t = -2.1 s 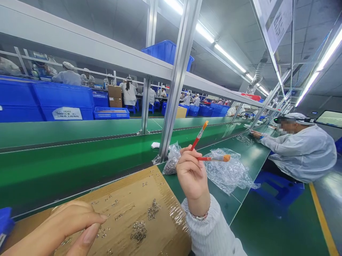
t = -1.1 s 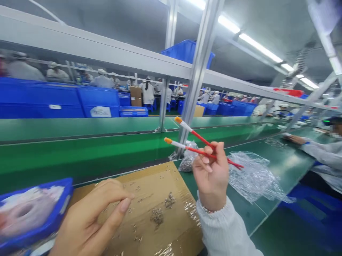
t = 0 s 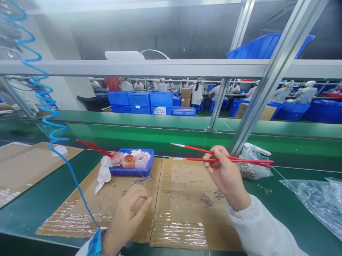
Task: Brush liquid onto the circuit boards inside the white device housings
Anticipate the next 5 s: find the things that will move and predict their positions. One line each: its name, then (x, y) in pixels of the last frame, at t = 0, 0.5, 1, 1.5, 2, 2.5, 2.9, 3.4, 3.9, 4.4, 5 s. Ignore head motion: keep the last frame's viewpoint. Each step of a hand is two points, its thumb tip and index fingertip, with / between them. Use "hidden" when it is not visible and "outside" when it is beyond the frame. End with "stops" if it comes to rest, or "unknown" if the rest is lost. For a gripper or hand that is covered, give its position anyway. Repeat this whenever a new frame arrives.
red-handled paintbrush: (219, 154) (197, 187) (203, 174) (168, 153) (155, 144) (153, 153) (162, 148) (168, 143) (170, 144) (141, 136) (131, 142)
red-handled paintbrush: (221, 160) (202, 198) (204, 180) (165, 158) (153, 150) (151, 155) (118, 140) (105, 132) (117, 130) (131, 129) (114, 133)
left hand: (150, 196)/(149, 203) (185, 168)/(189, 161) (186, 157)/(188, 151) (151, 160)/(154, 158) (135, 159)/(133, 155) (142, 154)/(146, 152) (123, 148)/(126, 145) (120, 147)/(122, 144) (124, 147)/(126, 146) (130, 148)/(131, 152) (119, 149)/(121, 154)
right hand: (213, 149)/(212, 153) (191, 184)/(184, 181) (196, 167)/(187, 167) (163, 148)/(163, 153) (155, 138)/(155, 144) (139, 154)/(141, 158) (154, 139)/(158, 142) (169, 129)/(174, 134) (173, 128)/(178, 135) (129, 129)/(136, 133) (120, 136)/(128, 142)

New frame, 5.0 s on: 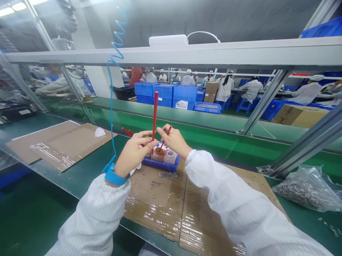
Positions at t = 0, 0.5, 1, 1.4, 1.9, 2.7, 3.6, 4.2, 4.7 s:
red-handled paintbrush: (166, 136) (164, 139) (164, 144) stops
red-handled paintbrush: (154, 124) (155, 127) (156, 128) (157, 129) (197, 153) (187, 143) (177, 148) (181, 149) (187, 156)
left hand: (159, 142)/(158, 147) (159, 144)/(159, 149) (159, 145)/(159, 149) (160, 146)/(162, 148) (180, 166)/(182, 158) (145, 183)/(145, 178) (144, 186)/(145, 183) stops
right hand: (157, 128)/(162, 135) (157, 138)/(161, 140) (160, 147)/(161, 145) (166, 152)/(166, 137) (197, 148)/(193, 150) (185, 137)/(185, 142) (173, 146)/(174, 150) (177, 147)/(177, 150) (183, 157)/(183, 158)

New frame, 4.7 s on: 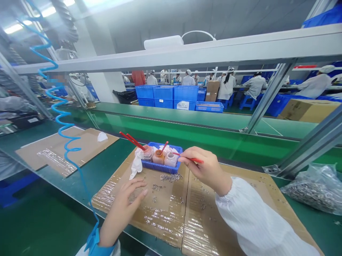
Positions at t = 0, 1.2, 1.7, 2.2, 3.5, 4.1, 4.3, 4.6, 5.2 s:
red-handled paintbrush: (187, 158) (200, 181) (196, 180) (198, 175) (188, 174) stops
left hand: (146, 189)/(147, 186) (147, 190)/(148, 187) (148, 190)/(149, 187) (150, 189)/(151, 187) (164, 204)/(164, 197) (242, 239)/(235, 237) (243, 225)/(237, 221) (237, 220)/(232, 211) (242, 212)/(239, 213)
right hand: (181, 159)/(181, 160) (196, 188)/(193, 187) (196, 188)/(192, 187) (197, 182)/(193, 180) (254, 168)/(259, 157) (292, 193)/(283, 190) (286, 195)/(280, 195) (276, 199)/(273, 197) (249, 214)/(249, 216)

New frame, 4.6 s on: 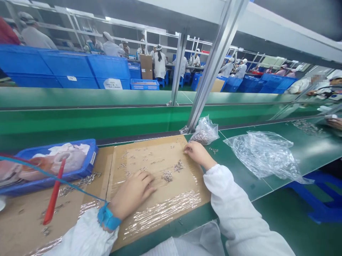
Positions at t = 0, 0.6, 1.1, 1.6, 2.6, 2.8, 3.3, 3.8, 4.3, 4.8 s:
left hand: (157, 186)/(156, 180) (162, 177)/(162, 178) (160, 172)/(161, 174) (160, 170)/(160, 175) (160, 166)/(159, 170) (160, 165)/(159, 170) (161, 165)/(162, 169) (161, 167)/(160, 166) stops
right hand: (185, 153)/(183, 152) (168, 175)/(168, 176) (164, 177)/(164, 175) (169, 164)/(166, 167) (167, 166)/(167, 168) (169, 160)/(170, 163) (162, 168)/(163, 166) (169, 161)/(168, 164) (173, 155)/(176, 157) (162, 171)/(162, 170)

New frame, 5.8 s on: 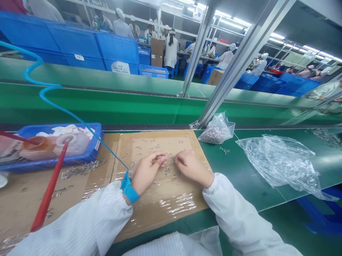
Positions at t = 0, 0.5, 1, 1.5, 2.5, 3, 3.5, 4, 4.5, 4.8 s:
left hand: (165, 157)/(166, 155) (164, 158)/(165, 156) (165, 162)/(167, 157) (167, 171)/(168, 171) (167, 169)/(165, 171) (165, 166)/(166, 169) (163, 160)/(166, 160) (165, 158)/(167, 157) (164, 157)/(165, 159) (165, 158)/(165, 161)
right hand: (178, 159)/(178, 164) (174, 159)/(172, 157) (171, 161)/(168, 163) (171, 157)/(169, 159) (172, 166)/(170, 168) (179, 149)/(178, 150) (168, 163)/(168, 160) (167, 162)/(167, 165) (171, 158)/(171, 163) (173, 158)/(174, 164)

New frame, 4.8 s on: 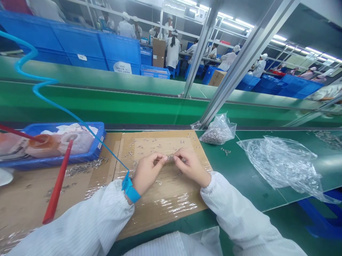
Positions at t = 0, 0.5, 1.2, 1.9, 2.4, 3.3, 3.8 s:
left hand: (167, 158)/(166, 161) (167, 167)/(168, 171) (176, 175)/(174, 174) (176, 176)/(174, 179) (170, 175)/(169, 177) (166, 171)/(165, 175) (175, 169)/(175, 171)
right hand: (175, 157)/(175, 163) (186, 153)/(189, 158) (181, 170)/(179, 169) (182, 174)/(180, 172) (186, 174)/(186, 175) (192, 160)/(190, 160) (186, 165)/(186, 166)

